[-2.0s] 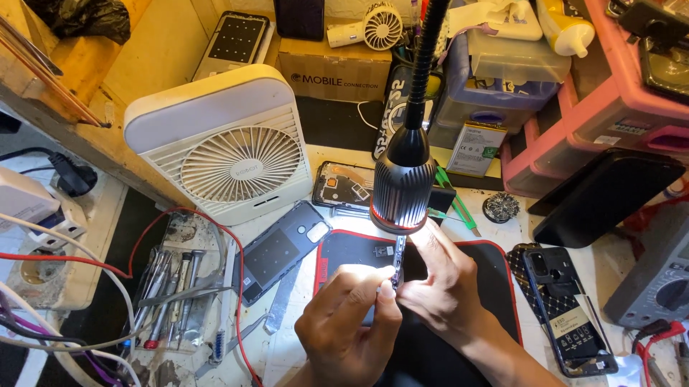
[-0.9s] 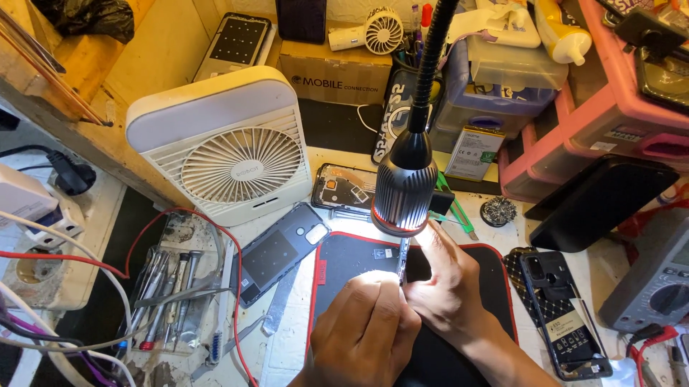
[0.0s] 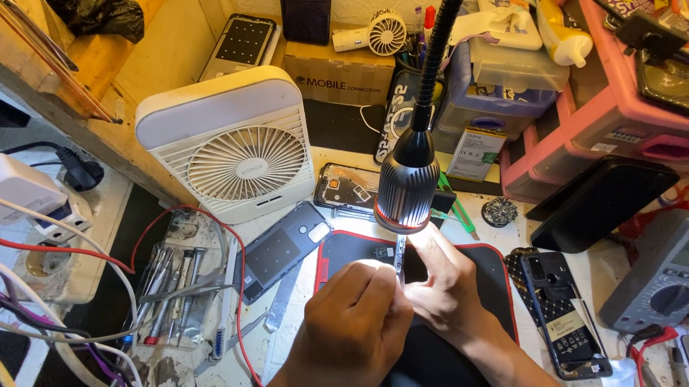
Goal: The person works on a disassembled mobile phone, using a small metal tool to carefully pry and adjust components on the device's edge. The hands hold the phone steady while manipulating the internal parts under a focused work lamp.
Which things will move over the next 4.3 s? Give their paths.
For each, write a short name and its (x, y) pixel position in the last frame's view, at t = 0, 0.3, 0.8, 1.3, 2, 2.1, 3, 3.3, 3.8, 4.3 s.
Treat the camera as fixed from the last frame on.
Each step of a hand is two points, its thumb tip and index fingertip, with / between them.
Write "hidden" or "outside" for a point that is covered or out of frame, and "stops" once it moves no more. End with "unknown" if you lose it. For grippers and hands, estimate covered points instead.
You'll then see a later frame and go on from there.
left hand: (391, 281)/(393, 288) (395, 283)/(398, 277) (389, 279)/(393, 270) (391, 282)/(394, 279) (392, 281)/(394, 275) (402, 280)/(398, 274) (403, 284)/(400, 277) (412, 293)/(404, 276) (417, 297)/(405, 281) (420, 291)/(407, 281)
right hand: (413, 270)/(394, 217) (383, 272)/(385, 220) (382, 273)/(378, 227) (403, 271)/(391, 217) (395, 266)/(397, 211) (400, 270)/(393, 212) (402, 272)/(401, 209) (408, 276)/(401, 211) (403, 268)/(405, 208) (390, 260)/(403, 204)

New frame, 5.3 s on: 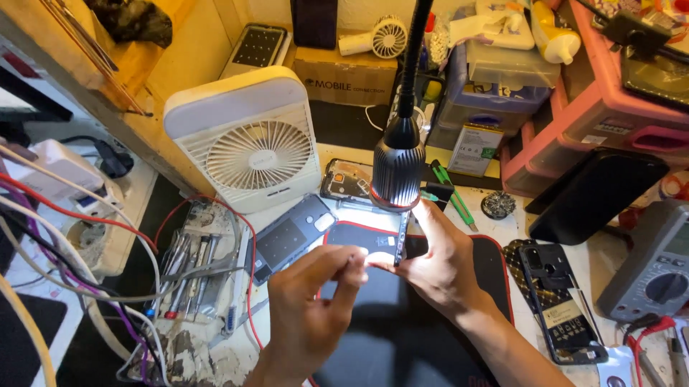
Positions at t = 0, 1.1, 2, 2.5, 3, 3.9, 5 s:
disassembled mobile phone: (402, 239) (390, 235) (385, 239) (401, 239) (400, 239) (404, 234) (402, 258)
left hand: (357, 260)/(364, 262) (376, 258)/(374, 253) (356, 254)/(366, 254) (387, 255)/(389, 251) (370, 248)/(389, 257) (395, 237)/(398, 249) (372, 247)/(399, 251)
right hand: (366, 263)/(402, 191) (381, 242)/(383, 202) (362, 252)/(377, 199) (399, 256)/(399, 196) (395, 259)/(391, 209) (409, 262)/(397, 198) (407, 267)/(391, 215)

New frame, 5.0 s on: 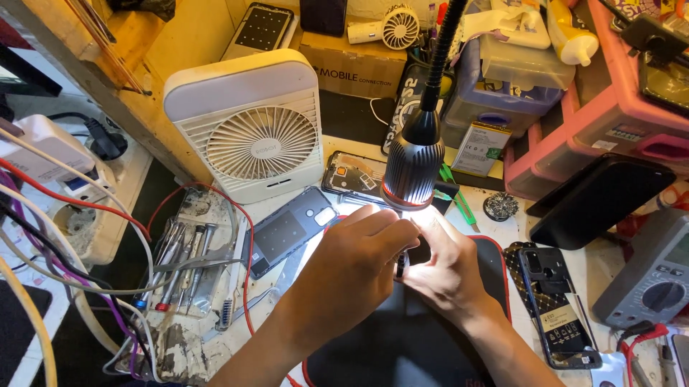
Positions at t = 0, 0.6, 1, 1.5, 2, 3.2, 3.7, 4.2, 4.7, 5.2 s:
disassembled mobile phone: (404, 256) (408, 233) (411, 236) stops
left hand: (377, 245)/(406, 250) (389, 241)/(406, 253) (403, 243)/(407, 246) (404, 247)/(405, 249) (401, 244)/(404, 248) (412, 243)/(412, 243) (399, 233)/(412, 243) (402, 236)/(411, 245) (399, 239)/(413, 248) (404, 241)/(418, 244)
right hand: (409, 265)/(394, 212) (408, 261)/(401, 196) (406, 262)/(406, 200) (390, 256)/(414, 193) (387, 255)/(412, 192) (397, 250)/(414, 192) (412, 269)/(402, 208) (408, 264)/(403, 196) (413, 265)/(404, 199) (386, 254)/(411, 196)

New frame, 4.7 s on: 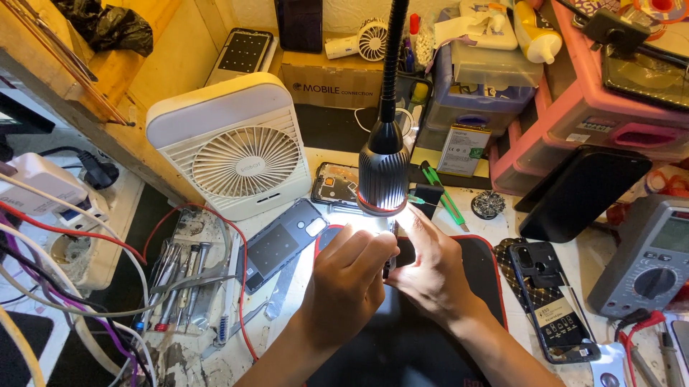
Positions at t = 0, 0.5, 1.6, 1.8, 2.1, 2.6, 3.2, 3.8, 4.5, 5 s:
left hand: (377, 245)/(391, 253) (382, 246)/(395, 249) (376, 233)/(373, 262) (375, 233)/(379, 258) (381, 243)/(383, 249) (383, 248)/(391, 251) (383, 245)/(389, 246) (375, 248)/(389, 257) (354, 264)/(387, 261) (375, 251)/(392, 251)
right hand: (400, 270)/(385, 205) (372, 261)/(391, 202) (367, 261)/(391, 197) (365, 266)/(391, 198) (392, 264)/(387, 201) (386, 265)/(384, 204) (390, 266)/(381, 204) (392, 268)/(383, 211) (374, 263)/(384, 205) (392, 266)/(384, 206)

